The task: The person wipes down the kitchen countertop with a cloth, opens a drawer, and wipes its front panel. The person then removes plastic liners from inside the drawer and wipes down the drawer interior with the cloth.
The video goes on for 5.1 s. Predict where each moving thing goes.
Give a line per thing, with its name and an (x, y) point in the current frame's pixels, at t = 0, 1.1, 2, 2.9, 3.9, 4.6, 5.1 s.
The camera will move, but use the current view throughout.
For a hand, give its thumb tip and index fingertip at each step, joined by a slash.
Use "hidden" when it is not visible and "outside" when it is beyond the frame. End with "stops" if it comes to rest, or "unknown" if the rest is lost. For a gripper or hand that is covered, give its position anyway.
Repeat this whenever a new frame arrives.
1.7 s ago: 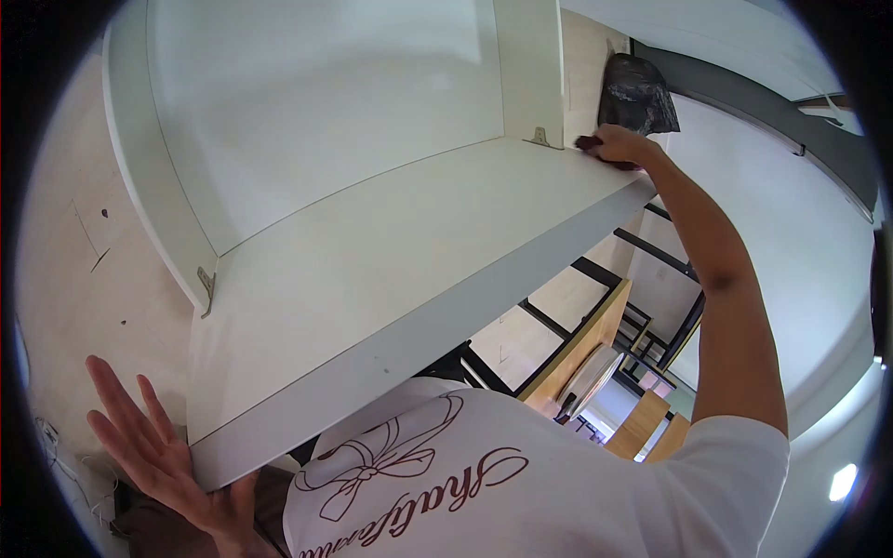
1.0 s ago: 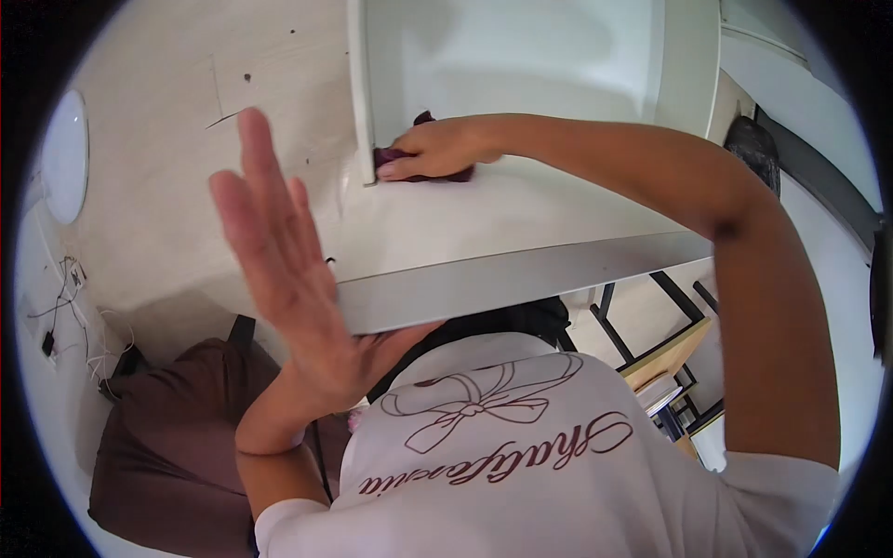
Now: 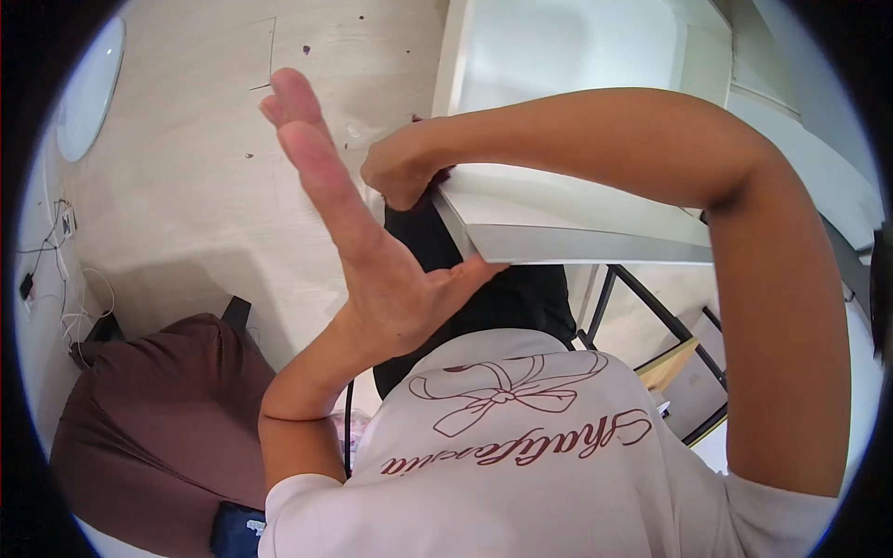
dark purple cloth: (430, 170) (578, 321) (770, 252) (629, 163) outside (612, 164) (467, 149)
left hand: (519, 252)/(289, 124) (402, 421)/outside (622, 281)/(695, 178) (627, 221)/(632, 107) (568, 177)/(584, 125) (569, 178)/(603, 136) (603, 233)/(682, 213)
right hand: (404, 195)/(419, 183) (526, 403)/(529, 378) (770, 244)/(765, 232) (611, 143)/(607, 140) outside (602, 160)/(614, 152) (466, 144)/(458, 148)

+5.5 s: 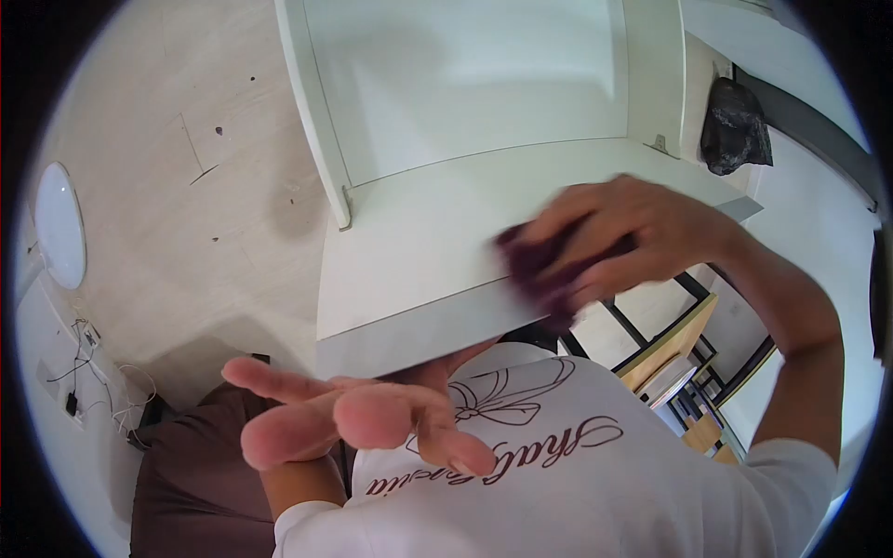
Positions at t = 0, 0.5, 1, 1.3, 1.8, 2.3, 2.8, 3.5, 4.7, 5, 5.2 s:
dark purple cloth: (555, 262) (504, 159) (598, 133) (504, 85) outside outside outside (581, 113) (319, 8) (439, 121) outside
left hand: (504, 322)/(514, 429) (506, 312)/(483, 307) (468, 323)/(462, 285) (475, 317)/(480, 270) (430, 293)/(538, 183) (450, 262)/(499, 189) (399, 297)/(511, 160) (504, 344)/(509, 187) (456, 248)/(502, 164) (497, 306)/(492, 161) (473, 302)/(527, 149)
right hand: (585, 280)/(566, 262) (493, 161)/(486, 163) (587, 128)/(577, 126) (504, 93)/(503, 82) outside outside outside (537, 112)/(582, 91) (335, 30)/(328, 16) (450, 117)/(438, 124) (391, 2)/outside

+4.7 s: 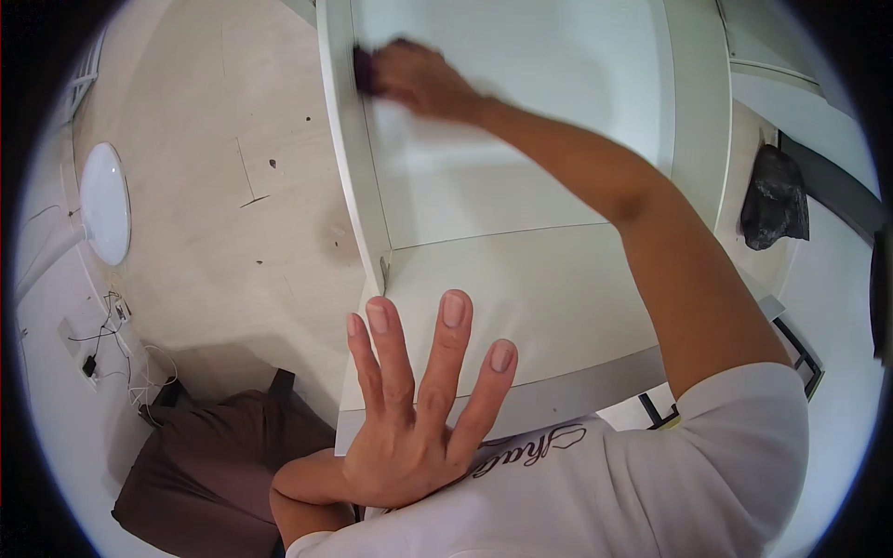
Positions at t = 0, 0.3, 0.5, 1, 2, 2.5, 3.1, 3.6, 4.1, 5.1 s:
dark purple cloth: (371, 70) (479, 202) (435, 41) (658, 35) (405, 248) (299, 220) (408, 177) (578, 216) (578, 214) (256, 223)
left hand: (461, 373)/(503, 329) (491, 417)/(493, 328) (469, 414)/(519, 334) (483, 421)/(502, 316) (512, 424)/(538, 379) (446, 455)/(417, 456) (493, 417)/(406, 361) (483, 391)/(420, 338) (414, 383)/(353, 354) (333, 525)/outside
right hand: (386, 96)/(380, 80) (490, 199)/(478, 206) (440, 78)/(405, 67) (628, 35)/(646, 25) (388, 255)/(397, 257) (262, 234)/(263, 204) (422, 217)/(401, 208) (572, 228)/(581, 223) (576, 220)/(570, 207) (196, 245)/(175, 226)

